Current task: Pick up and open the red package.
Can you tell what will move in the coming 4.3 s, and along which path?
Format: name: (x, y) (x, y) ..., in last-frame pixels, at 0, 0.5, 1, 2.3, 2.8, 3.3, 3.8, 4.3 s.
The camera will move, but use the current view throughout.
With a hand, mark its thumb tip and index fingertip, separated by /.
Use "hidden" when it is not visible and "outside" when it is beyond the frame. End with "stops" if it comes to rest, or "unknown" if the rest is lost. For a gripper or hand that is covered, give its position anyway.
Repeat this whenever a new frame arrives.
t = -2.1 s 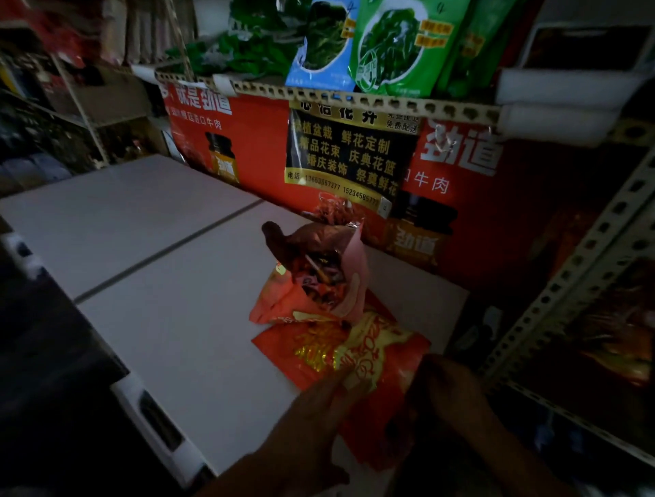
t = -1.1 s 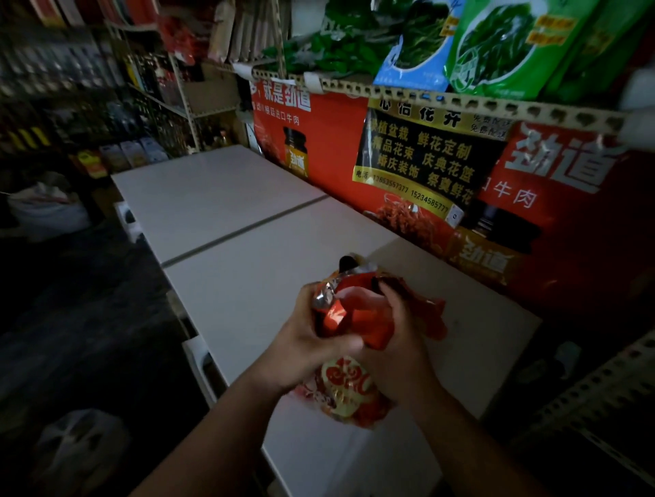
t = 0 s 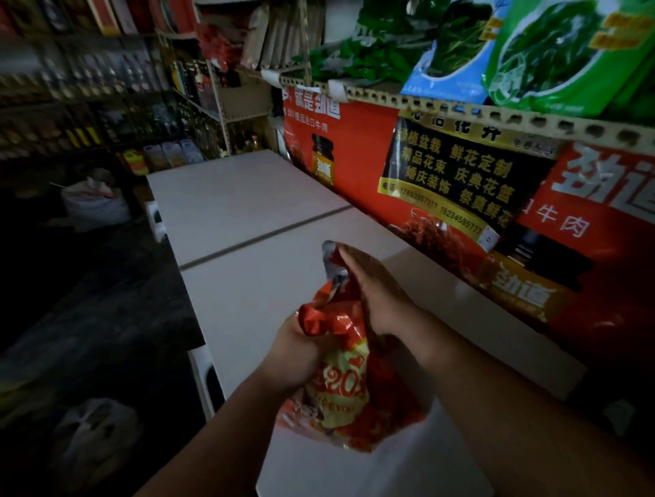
red candy bag: (389, 384) (349, 325) (296, 411) hidden hidden hidden hidden hidden
red candy bag: (330, 374) (265, 368) (224, 453) hidden hidden hidden hidden hidden
left hand: (352, 329)/(344, 304) (271, 325)/(268, 314) (223, 374)/(230, 381) unknown
right hand: (340, 285)/(334, 255) (338, 281)/(339, 293) (272, 344)/(276, 358) unknown

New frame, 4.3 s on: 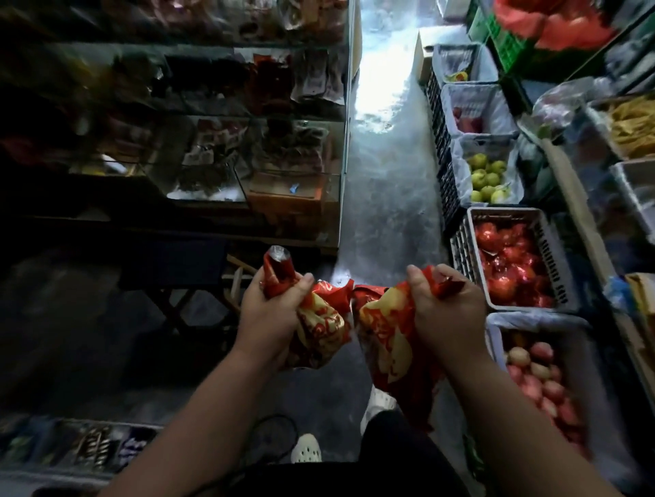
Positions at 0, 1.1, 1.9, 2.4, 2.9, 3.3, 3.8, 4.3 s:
red candy bag: (396, 343) (274, 80) (192, 29) (175, 28) (139, 76) (148, 87) (195, 142) (196, 140)
red candy bag: (315, 320) (218, 81) (141, 22) (121, 16) (78, 38) (102, 57) (142, 124) (163, 128)
left hand: (313, 276)/(304, 275) (191, 76)/(178, 82) (118, 19)/(107, 10) (107, 13)/(95, 11) (105, 68)/(104, 69) (130, 83)/(132, 85) (186, 139)/(184, 131) (178, 133)/(181, 133)
right hand: (412, 268)/(428, 300) (248, 43)/(273, 49) outside/(184, 2) outside/(170, 7) (148, 60)/(146, 61) (150, 69)/(160, 81) (199, 128)/(196, 133) (202, 123)/(202, 130)

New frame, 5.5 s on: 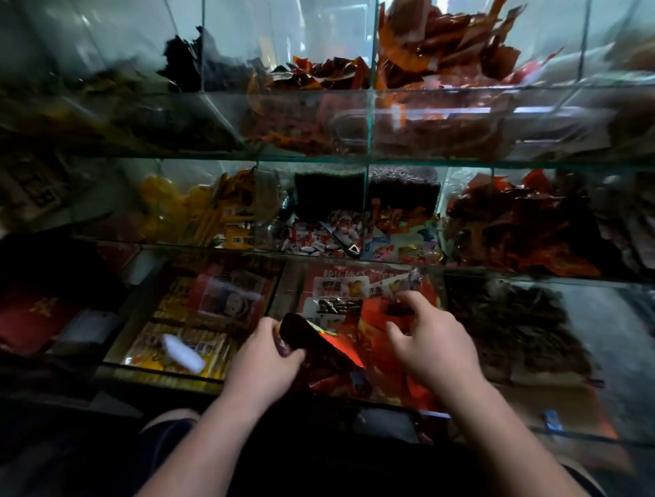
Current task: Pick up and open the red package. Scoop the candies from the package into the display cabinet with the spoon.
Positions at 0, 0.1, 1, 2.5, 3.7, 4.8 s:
red candy bag: (389, 348) (387, 345) (381, 322) (388, 361) (362, 356) (362, 356)
red candy bag: (322, 354) (328, 349) (315, 302) stops
left hand: (307, 349)/(284, 330) (337, 367)/(307, 325) (427, 345)/(392, 372) (345, 360)/(337, 369) (322, 290)/(304, 281) (355, 233)/(364, 238)
right hand: (382, 322)/(393, 296) (383, 334)/(398, 312) (410, 361)/(425, 377) (414, 348)/(423, 340) (329, 245)/(342, 219) (386, 248)/(391, 235)

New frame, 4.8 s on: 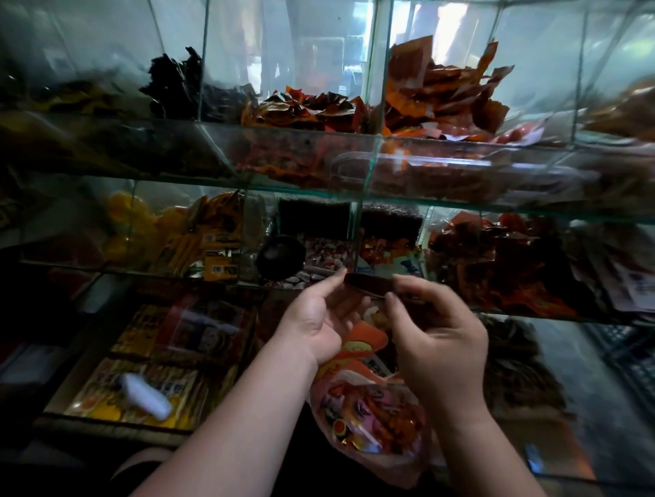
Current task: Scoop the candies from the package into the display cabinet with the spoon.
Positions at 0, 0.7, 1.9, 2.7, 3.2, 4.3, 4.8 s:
red candy bag: (368, 412) (390, 428) (395, 411) (431, 420) (431, 420) (431, 420) (429, 431)
metal spoon with dark handle: (343, 277) (475, 383) (419, 410) (475, 423) (506, 432) (443, 288) (437, 349)
left hand: (353, 273)/(363, 279) (340, 407)/(298, 412) (329, 434)/(314, 439) (385, 414)/(378, 423) (403, 419)/(369, 374) (395, 275)/(385, 250) (370, 400)/(369, 405)
right hand: (391, 295)/(397, 282) (504, 376)/(522, 414) (408, 389)/(422, 419) (453, 410)/(457, 416) (489, 417)/(504, 425) (435, 304)/(433, 294) unknown

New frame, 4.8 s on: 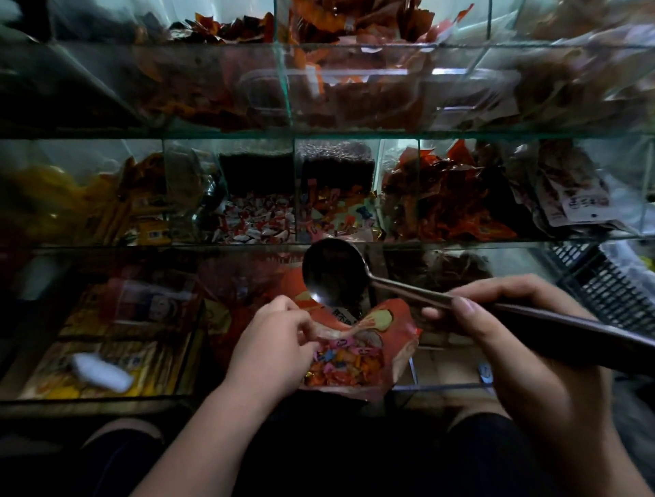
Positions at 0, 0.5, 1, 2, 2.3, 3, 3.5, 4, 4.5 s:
red candy bag: (358, 354) (342, 349) (334, 343) (362, 351) (362, 351) (362, 351) (356, 364) (337, 339) (329, 333)
metal spoon with dark handle: (373, 280) (365, 354) (366, 351) (460, 339) (463, 316) (378, 218) (460, 318) (343, 354) (342, 349)
left hand: (316, 339)/(313, 343) (274, 325)/(284, 295) (280, 336)/(287, 307) (339, 323)/(325, 292) (334, 273)/(330, 248) (319, 241)/(301, 217) (311, 324)/(307, 317) (263, 355)/(280, 308) (267, 352)/(288, 313)

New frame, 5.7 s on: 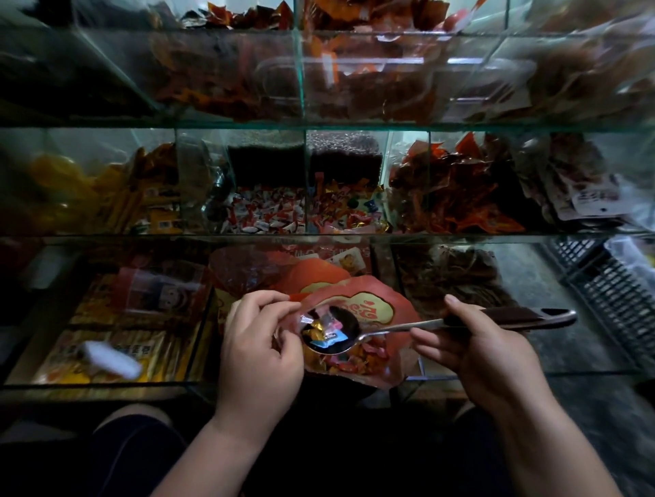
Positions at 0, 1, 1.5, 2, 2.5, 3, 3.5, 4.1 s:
red candy bag: (360, 333) (376, 334) (376, 334) (358, 346) (346, 322) (343, 325) (356, 332) (385, 341)
metal spoon with dark handle: (430, 324) (488, 287) (384, 212) (452, 321) (355, 355) (368, 329) (420, 334) (462, 336)
left hand: (280, 325)/(295, 307) (367, 263)/(349, 234) (323, 226)/(314, 205) (279, 313)/(302, 298) (283, 325)/(305, 302) (282, 333)/(303, 311) (284, 327)/(301, 314) (357, 321)/(336, 294)
right hand: (439, 299)/(445, 308) (488, 266)/(496, 273) (372, 239)/(370, 221) (411, 322)/(419, 348) (348, 373)/(345, 366) (355, 317)/(359, 326) (412, 312)/(407, 327) (437, 326)/(447, 327)

